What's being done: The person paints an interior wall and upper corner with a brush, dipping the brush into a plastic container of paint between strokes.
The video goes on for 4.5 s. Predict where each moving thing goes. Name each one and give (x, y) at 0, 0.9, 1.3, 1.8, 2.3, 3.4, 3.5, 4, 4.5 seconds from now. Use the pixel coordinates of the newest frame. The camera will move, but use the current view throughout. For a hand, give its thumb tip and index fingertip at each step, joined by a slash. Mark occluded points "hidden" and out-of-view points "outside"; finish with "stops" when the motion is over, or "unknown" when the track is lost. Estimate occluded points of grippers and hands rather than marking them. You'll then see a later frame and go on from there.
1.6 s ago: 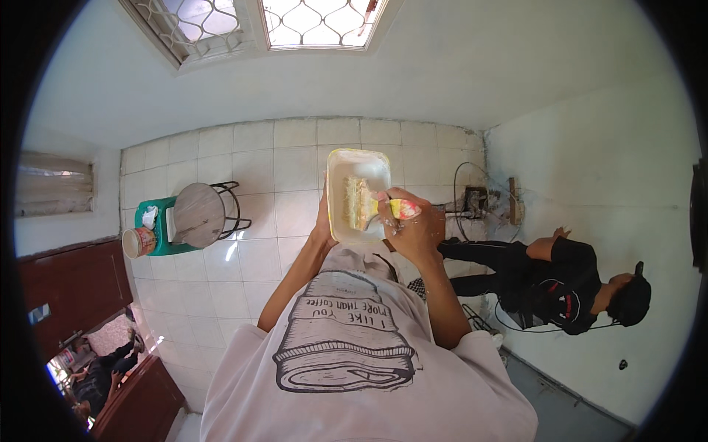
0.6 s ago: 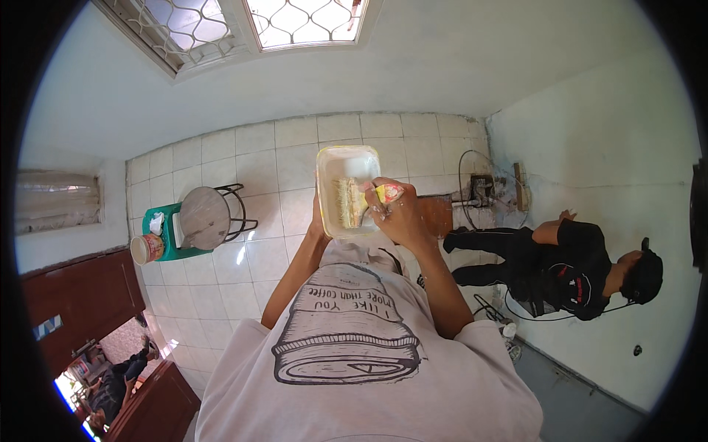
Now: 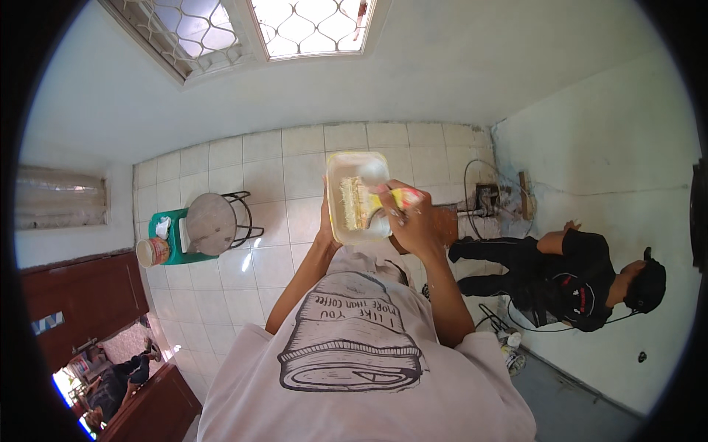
rectangular plastic paint container: (358, 198) (359, 195) (358, 195) (370, 210) (359, 202) (353, 200) (354, 197) (353, 199) (337, 195)
wide yellow-handled paintbrush: (373, 201) (403, 197) (377, 218) (389, 211) (391, 204) (378, 199) (369, 204) (365, 207) (364, 192)
left hand: (325, 180)/(361, 175) (329, 172)/(358, 166) (331, 168)/(357, 168) (343, 182)/(368, 183) (325, 181)/(357, 175) (309, 179)/(350, 167) (312, 178)/(353, 170) (309, 180)/(351, 173) (294, 176)/(337, 163)
right hand: (380, 194)/(380, 197) (440, 225)/(426, 202) (417, 232)/(405, 211) (419, 213)/(410, 207) (427, 210)/(419, 205) (407, 214)/(399, 204) (397, 218)/(389, 210) (395, 212)/(385, 209) (398, 197)/(390, 193)

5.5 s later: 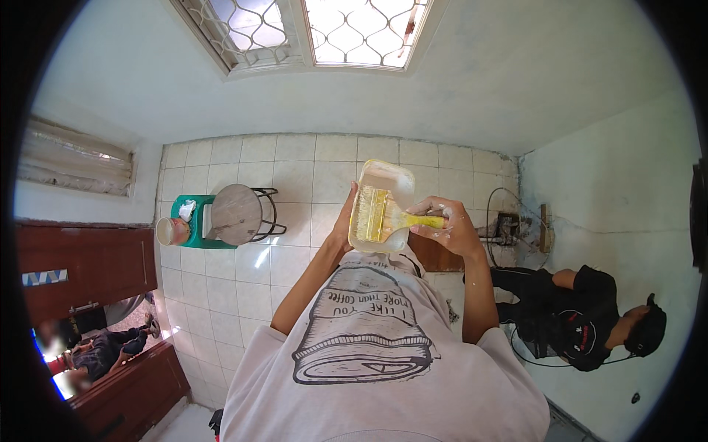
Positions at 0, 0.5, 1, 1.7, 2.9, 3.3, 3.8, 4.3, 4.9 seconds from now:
wide yellow-handled paintbrush: (394, 218) (395, 212) (400, 211) (401, 218) (398, 216) (400, 203) stops
left hand: (350, 182)/(383, 186) (332, 179)/(375, 178) (332, 178)/(370, 174) (355, 184)/(385, 186) (354, 180)/(385, 184) (340, 177)/(378, 178) (344, 181)/(375, 184) (346, 184)/(378, 186) (357, 189)/(380, 187)

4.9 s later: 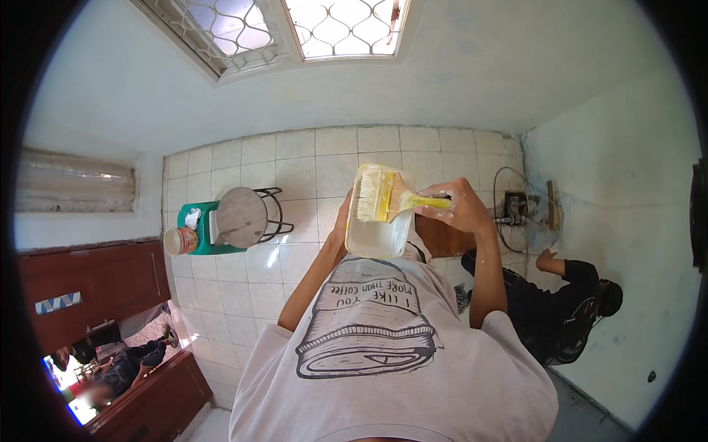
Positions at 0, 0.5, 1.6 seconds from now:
rectangular plastic paint container: (378, 212) (379, 216) (358, 203)
wide yellow-handled paintbrush: (400, 198) (399, 199) (387, 192)
left hand: (357, 183)/(381, 179) (363, 184)/(382, 182) (330, 177)/(362, 174)

